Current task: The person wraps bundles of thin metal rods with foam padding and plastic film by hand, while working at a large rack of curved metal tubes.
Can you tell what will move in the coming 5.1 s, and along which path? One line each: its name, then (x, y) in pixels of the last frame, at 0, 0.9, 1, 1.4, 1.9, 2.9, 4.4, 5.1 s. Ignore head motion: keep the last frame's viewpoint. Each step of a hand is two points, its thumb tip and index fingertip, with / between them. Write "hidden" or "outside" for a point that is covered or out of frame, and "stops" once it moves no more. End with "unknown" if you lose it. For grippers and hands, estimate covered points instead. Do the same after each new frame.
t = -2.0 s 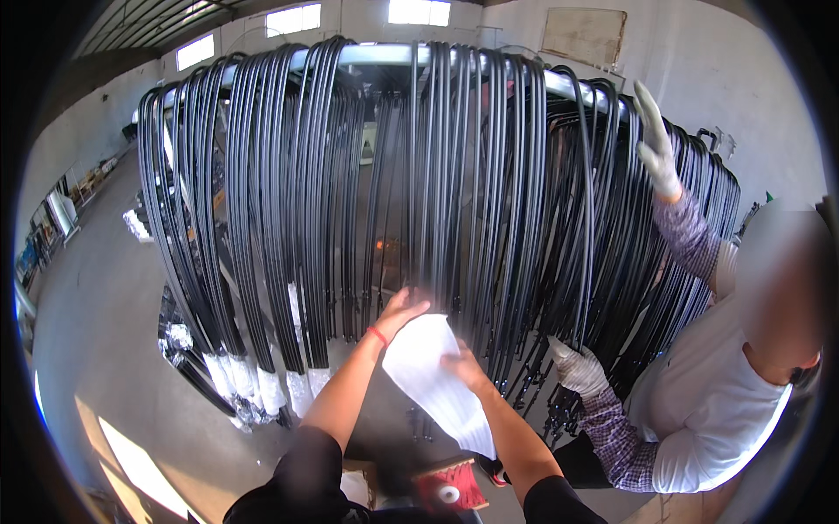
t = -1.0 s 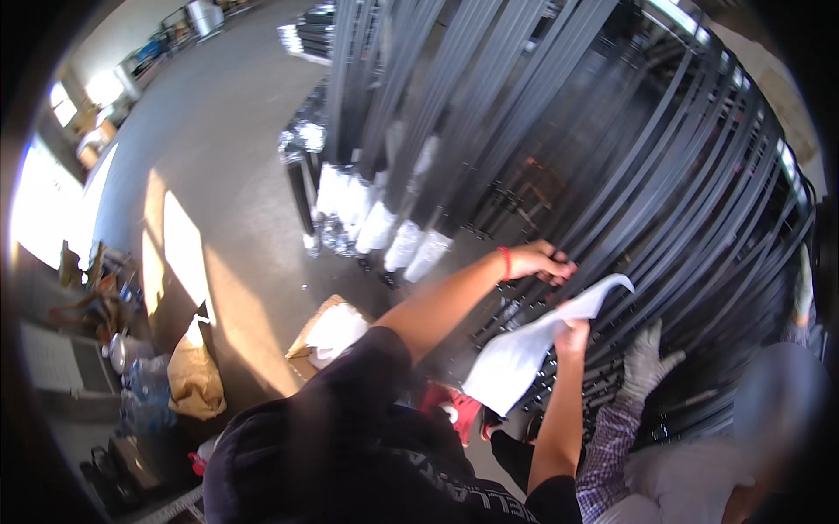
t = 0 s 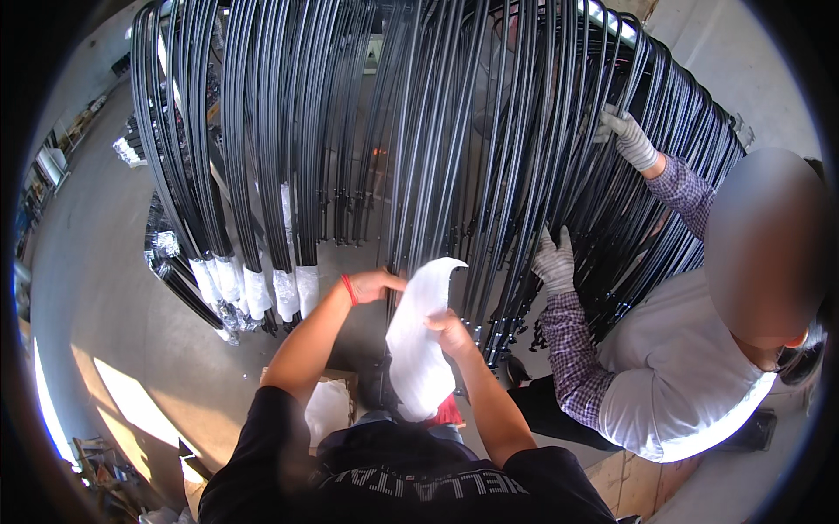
white foam sheet: (419, 338) (418, 343) (416, 345) (402, 346) (410, 343) (385, 365) (442, 351) (439, 353)
bundle of curved black metal rods: (422, 151) (426, 144) (428, 143) (432, 133) (421, 148) (413, 185) (413, 249) (410, 257)
left hand: (408, 286)/(417, 284) (393, 281)/(405, 271) (392, 279)/(405, 272) (415, 285)/(426, 274) (396, 276)/(405, 270) (399, 297)/(410, 278) (399, 339)/(413, 331) (397, 362)/(409, 348)
right hand: (426, 324)/(421, 306) (420, 326)/(417, 321) (417, 326)/(414, 323) (409, 328)/(406, 325) (418, 329)/(414, 322) (403, 355)/(393, 332) (424, 337)/(418, 348) (422, 351)/(414, 348)

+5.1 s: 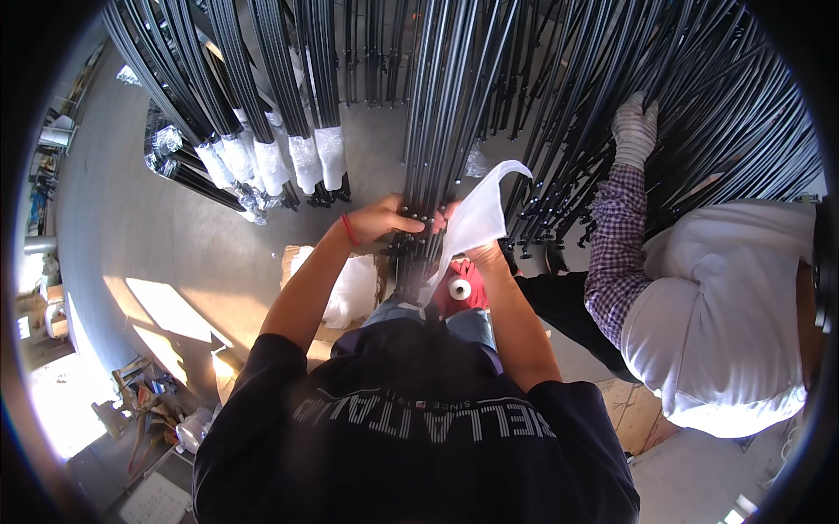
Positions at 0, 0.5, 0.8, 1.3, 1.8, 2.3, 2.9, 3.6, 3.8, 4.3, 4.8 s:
bundle of curved black metal rods: (443, 111) (432, 119) (442, 124) (449, 138) (444, 131) (421, 129) (423, 136) (420, 139) (423, 138) (422, 141) (431, 139)
left hand: (424, 229)/(440, 214) (414, 239)/(429, 229) (428, 225)/(438, 216) (422, 219)/(446, 208) (400, 221)/(397, 213) (394, 239)/(380, 224) (394, 239)/(391, 231) (403, 242)/(382, 235) (415, 242)/(390, 234) (415, 244)/(406, 245) (427, 196)/(439, 178)
right hand: (454, 219)/(446, 215) (463, 206)/(455, 211) (471, 216)/(462, 220) (479, 221)/(467, 224) (460, 217)/(448, 226) (494, 153)/(498, 146) (553, 126)/(552, 118) (438, 203)/(430, 207) (442, 199)/(434, 206) (448, 199)/(442, 210) (462, 214)/(456, 226)

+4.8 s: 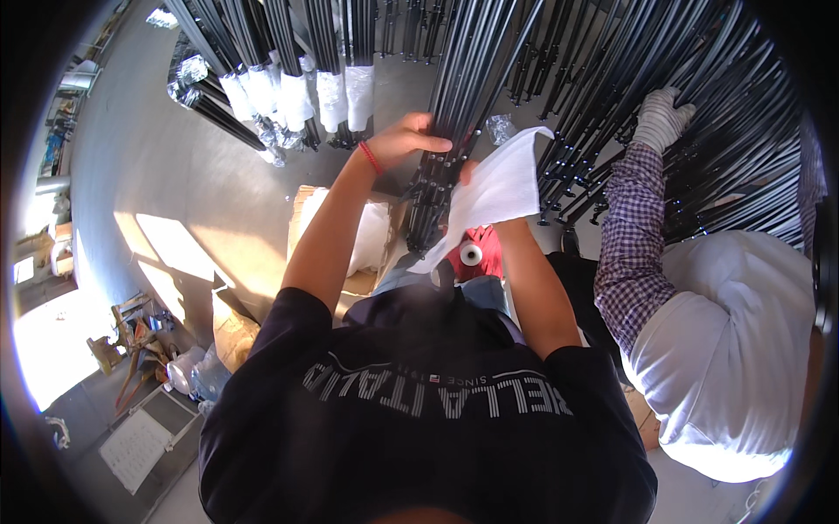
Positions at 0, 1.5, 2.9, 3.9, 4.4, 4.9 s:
white foam sheet: (493, 194) (555, 150) (515, 118) (487, 155) (556, 208) (515, 213)
bundle of curved black metal rods: (461, 89) (488, 69) outside outside (493, 84) (475, 97)
left hand: (448, 146)/(464, 131) (480, 148)/(490, 139) (484, 149)/(491, 142) (450, 136)/(456, 137) (460, 167)/(482, 164) (468, 204)/(474, 187)
right hand: (483, 172)/(476, 184) (543, 118)/(522, 93) (529, 90)/(527, 77) (490, 130)/(482, 126) (539, 184)/(517, 175) (512, 213)/(495, 184)

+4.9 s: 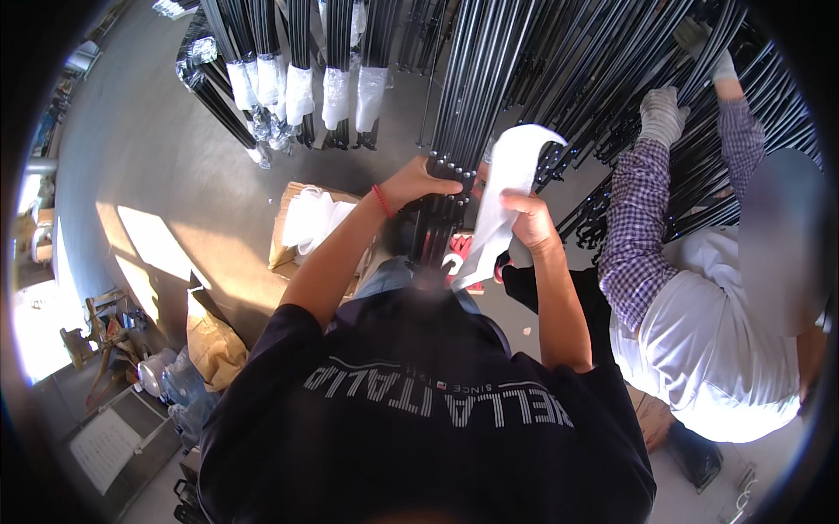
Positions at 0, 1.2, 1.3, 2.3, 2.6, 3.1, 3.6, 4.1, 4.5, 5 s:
white foam sheet: (505, 199) (547, 217) (552, 218) (531, 258) (496, 257) (496, 269) (521, 280) (540, 286) (541, 292) (553, 292)
bundle of curved black metal rods: (475, 92) (527, 88) (529, 88) outside outside outside outside outside outside outside
left hand: (463, 187)/(468, 174) (474, 161)/(471, 159) (477, 161)/(473, 159) (512, 133)/(506, 123) (490, 65)/(513, 78) (482, 73)/(488, 84) (510, 77)/(496, 102) (504, 29)/(508, 62) outside outside
right hand: (503, 198)/(486, 174) (545, 194)/(529, 190) (548, 200)/(531, 196) (523, 244)/(508, 238) (479, 239)/(467, 231) (484, 246)/(473, 240) (497, 261)/(491, 268) (513, 253)/(508, 264) (515, 252)/(509, 260) (523, 263)/(516, 268)

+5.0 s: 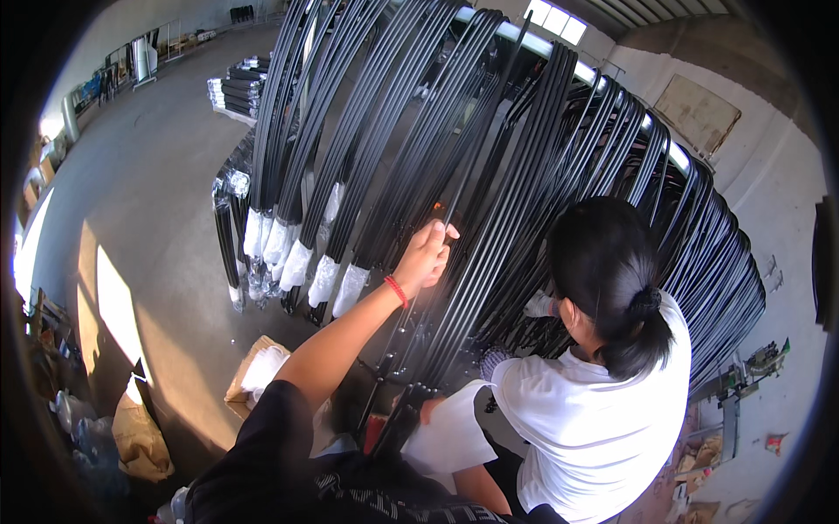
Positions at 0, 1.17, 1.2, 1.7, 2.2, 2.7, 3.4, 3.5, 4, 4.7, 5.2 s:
white foam sheet: (450, 432) (442, 430) (440, 429) (433, 432) (436, 432) (417, 406) (421, 409) (418, 408) (412, 408) (406, 426) (376, 433)
bundle of curved black metal rods: (498, 236) (469, 276) (469, 277) (473, 249) (450, 311) (439, 308) (425, 326) (421, 325) (418, 324) (425, 322) (426, 325)
single curved black metal rod: (452, 210) (409, 252) (409, 252) (452, 244) hidden hidden hidden hidden hidden hidden hidden
left hand: (441, 223)/(452, 237) (409, 271)/(406, 287) (414, 272)/(411, 288) (427, 318)/(430, 310) (430, 361)/(426, 362) (416, 360)/(423, 359) (400, 376)/(395, 341) (396, 373)/(384, 344) (385, 368)/(377, 364) (409, 367)/(427, 365) (408, 356)/(423, 357)
right hand: (428, 412)/(424, 417) (435, 413)/(428, 416) (435, 413)/(428, 415) (425, 421)/(415, 421) (432, 417)/(425, 407) (419, 401)/(411, 390) (420, 394)/(411, 392) (417, 393)/(408, 390) (409, 393)/(401, 381) (410, 424)/(408, 417) (394, 418)/(397, 418)

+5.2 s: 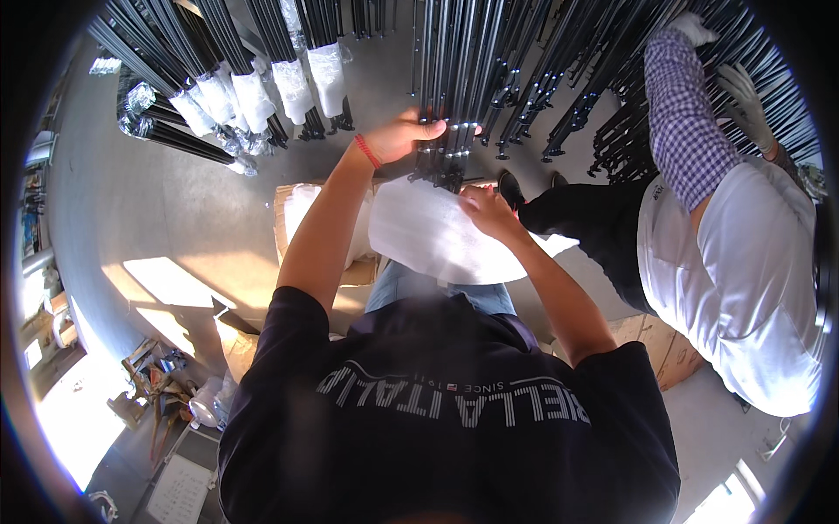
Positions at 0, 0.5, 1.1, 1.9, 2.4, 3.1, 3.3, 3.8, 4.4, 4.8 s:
white foam sheet: (446, 236) (456, 217) (426, 219) (423, 212) (425, 217) (427, 223) (424, 219) (426, 221) (432, 223) (432, 228)
bundle of curved black metal rods: (455, 72) (454, 66) (446, 71) (453, 73) (459, 65) (457, 59) (455, 57) (462, 59) stops
left hand: (447, 125)/(468, 117) (429, 162)/(469, 124) (415, 164)/(444, 138) (397, 163)/(409, 145) (422, 185)/(418, 155) (418, 190)/(417, 171) (415, 186)/(417, 163) (440, 177)/(439, 162) (440, 181)/(441, 165) (438, 188)/(437, 174)
right hand: (460, 208)/(464, 206) (461, 172)/(465, 174) (454, 174)/(453, 164) (438, 184)/(434, 154) (447, 191)/(442, 168) (437, 192)/(434, 166) (442, 191)/(438, 165) (444, 194)/(448, 166) (452, 191)/(453, 171) (448, 191)/(449, 176)

